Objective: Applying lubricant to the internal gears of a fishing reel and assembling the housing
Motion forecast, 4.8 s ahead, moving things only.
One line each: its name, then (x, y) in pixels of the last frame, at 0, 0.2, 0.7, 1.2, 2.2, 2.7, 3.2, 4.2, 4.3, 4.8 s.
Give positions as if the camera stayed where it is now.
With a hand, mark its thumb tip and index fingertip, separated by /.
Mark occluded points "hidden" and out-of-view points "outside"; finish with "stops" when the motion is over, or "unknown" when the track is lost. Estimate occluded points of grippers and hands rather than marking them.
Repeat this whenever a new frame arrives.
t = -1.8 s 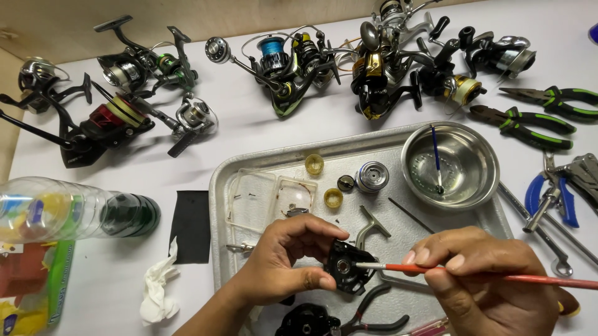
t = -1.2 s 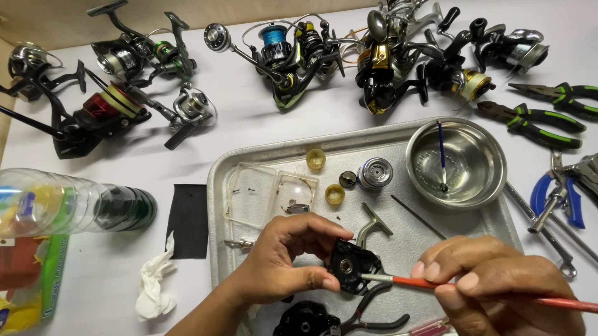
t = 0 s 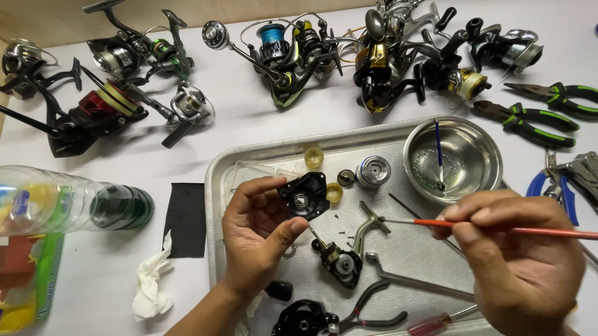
black reel side cover: (305, 197) (302, 190) (302, 189) (304, 190) (345, 252) (345, 251) (346, 251) stops
red-handled paintbrush: (500, 229) (452, 213) (377, 197) (378, 199) (477, 244) (466, 257) (471, 278) (462, 294) stops
left hand: (304, 223)/(283, 184) (305, 217)/(280, 183) (309, 218)/(281, 186) (311, 218)/(284, 187) (347, 284)/(330, 238) (349, 282)/(330, 238) (350, 283)/(329, 241) (351, 287)/(331, 246) stops
right hand: (462, 223)/(483, 221) (405, 215)/(416, 210) (356, 198)/(357, 204) (356, 201)/(355, 204) (448, 260)/(465, 244) (440, 268)/(456, 262) (443, 287)/(470, 289) (448, 304)/(462, 311) (437, 300)/(449, 308) (446, 300)/(453, 309)

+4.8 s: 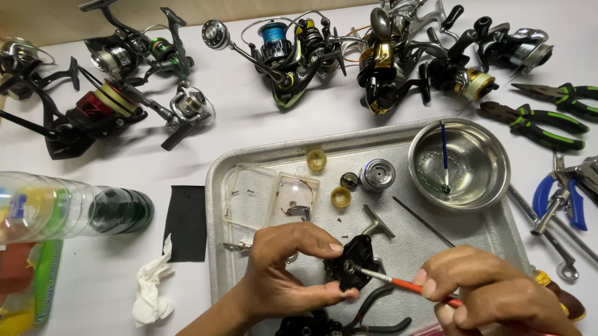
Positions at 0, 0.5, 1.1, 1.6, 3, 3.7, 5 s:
black reel side cover: (355, 261) (358, 263) (357, 264) (359, 270) (360, 267) (362, 272) (332, 233)
red-handled paintbrush: (469, 307) (473, 309) (490, 311) (478, 249) (495, 314) (493, 301) (523, 276)
left hand: (357, 296)/(335, 255) (358, 291)/(346, 261) (358, 293)/(339, 250) (357, 300)/(346, 253) (356, 294)/(345, 248) (355, 300)/(351, 251) (313, 232)/(337, 192)
right hand: (455, 315)/(462, 324) (437, 308)/(457, 312) (443, 306)/(466, 310) (436, 249)/(457, 245) (444, 304)/(471, 306) (442, 303)/(462, 294) (509, 275)/(548, 273)

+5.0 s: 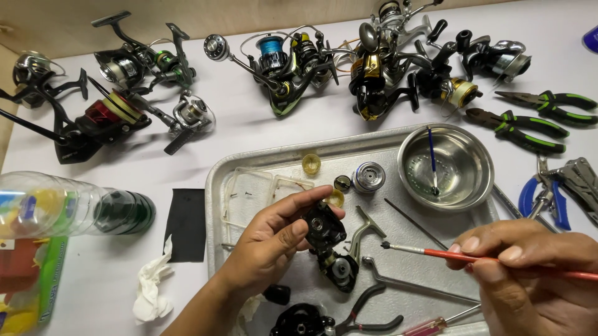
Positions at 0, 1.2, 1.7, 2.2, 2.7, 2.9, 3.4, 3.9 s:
black reel side cover: (322, 228) (325, 219) (341, 221) (352, 222) stops
red-handled paintbrush: (495, 262) (498, 220) (498, 211) (481, 208) (473, 208) (472, 209) (473, 211) (474, 214)
left hand: (304, 226)/(328, 191) (312, 207)/(328, 193) (326, 210)/(343, 196) (337, 216)/(353, 198) (336, 211)/(353, 197) (336, 211)/(353, 197) (336, 215)/(354, 198) (338, 216)/(355, 198)
right hand: (483, 262)/(516, 258) (461, 222)/(489, 215) (450, 218)/(476, 208) (434, 214)/(459, 206) (430, 212)/(449, 207) (424, 214)/(443, 208) (423, 217)/(439, 210) (426, 220)/(444, 211)

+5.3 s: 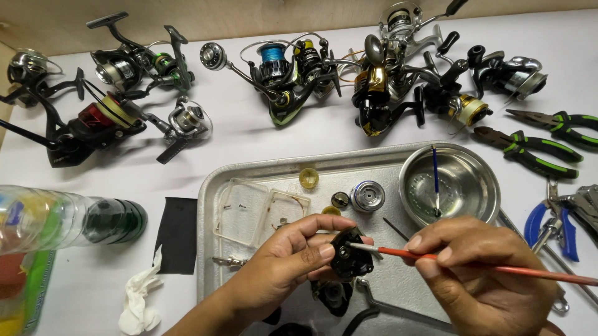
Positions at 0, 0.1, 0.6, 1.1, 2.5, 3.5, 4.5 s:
red-handled paintbrush: (475, 265) (472, 266) (468, 289) (466, 289) (476, 281) stops
right hand: (424, 260)/(445, 259) (415, 262)/(435, 259) (410, 281)/(430, 279) (409, 282)/(425, 280) (429, 272)/(442, 275) (427, 274)/(437, 275) (427, 281)/(434, 279)

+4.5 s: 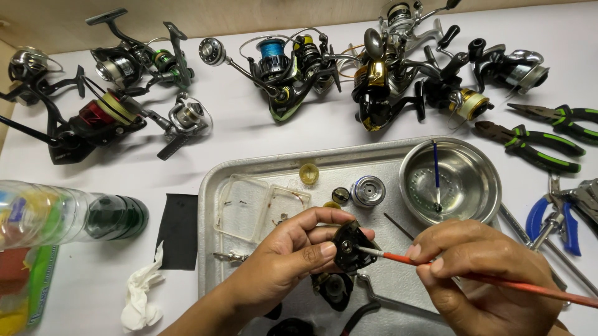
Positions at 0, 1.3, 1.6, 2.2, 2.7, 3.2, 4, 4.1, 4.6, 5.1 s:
red-handled paintbrush: (477, 275) (481, 273) (481, 274) (482, 271) (487, 266) (482, 271) (489, 277) (487, 277) (487, 289) (489, 294)
left hand: (334, 249)/(353, 222) (336, 251)/(353, 221) (338, 251)/(355, 221) (335, 246)/(350, 218) (335, 243)/(351, 214) (336, 247)/(355, 218) (341, 261)/(352, 224) (342, 263)/(352, 225) (344, 266)/(353, 227) (347, 271)/(354, 230)
right hand: (427, 273)/(435, 271) (426, 269)/(438, 268) (425, 271)/(437, 269) (432, 269)/(443, 268) (435, 263)/(452, 260) (421, 267)/(436, 266) (433, 267)/(458, 266) (432, 267)/(454, 268) (433, 281)/(450, 282) (421, 282)/(440, 286)

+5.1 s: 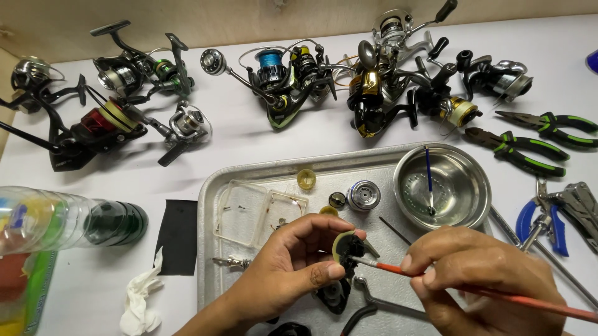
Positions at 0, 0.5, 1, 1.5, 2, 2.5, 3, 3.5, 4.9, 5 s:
black reel side cover: (350, 253) (349, 252) (348, 252) (347, 254) (347, 257) (348, 259) (346, 260) (347, 261) (275, 236) (266, 248)
red-handled paintbrush: (475, 289) (479, 291) (465, 303) (477, 291) (474, 283) (475, 276) (478, 282) (469, 311) (455, 314) (453, 321)
left hand: (343, 271)/(350, 233) (334, 258)/(349, 227) (329, 254)/(348, 225) (328, 251)/(347, 227) (329, 253)/(349, 232) (329, 253)/(351, 232) (326, 251)/(348, 233) (329, 255)/(345, 235) (255, 226)/(278, 214) (245, 238)/(269, 223)
right hand: (413, 280)/(430, 282) (427, 285)/(444, 285) (410, 295)/(417, 289) (417, 286)/(427, 280) (416, 278)/(427, 276) (422, 273)/(439, 270) (426, 275)/(445, 274) (410, 290)/(418, 293) outside/(445, 322) (469, 335)/(438, 322)

